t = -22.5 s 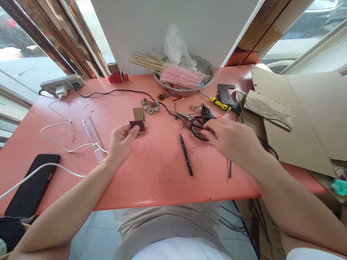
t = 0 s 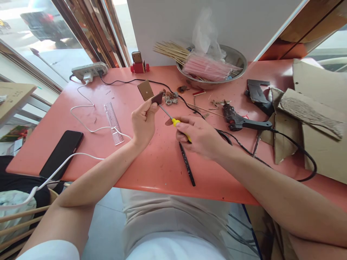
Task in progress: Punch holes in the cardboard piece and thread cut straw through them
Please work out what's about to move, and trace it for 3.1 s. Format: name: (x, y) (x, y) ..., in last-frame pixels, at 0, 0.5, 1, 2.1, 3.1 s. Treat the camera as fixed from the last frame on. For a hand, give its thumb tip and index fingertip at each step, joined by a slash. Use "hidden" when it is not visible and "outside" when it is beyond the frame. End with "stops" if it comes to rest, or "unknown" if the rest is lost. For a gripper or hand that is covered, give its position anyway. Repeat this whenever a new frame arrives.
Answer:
small folded cardboard piece: (150, 94) (152, 94) (171, 102) (161, 101) (159, 96)
yellow and black screwdriver: (176, 123) (176, 124) (177, 126) (167, 124) (173, 121)
left hand: (159, 100)/(165, 103) (161, 102)/(167, 104) (176, 116)/(186, 113) (163, 115)/(179, 115) (162, 115)/(182, 111)
right hand: (173, 125)/(161, 126) (172, 124)/(162, 126) (169, 115)/(173, 132) (151, 117)/(166, 139) (163, 125)/(167, 127)

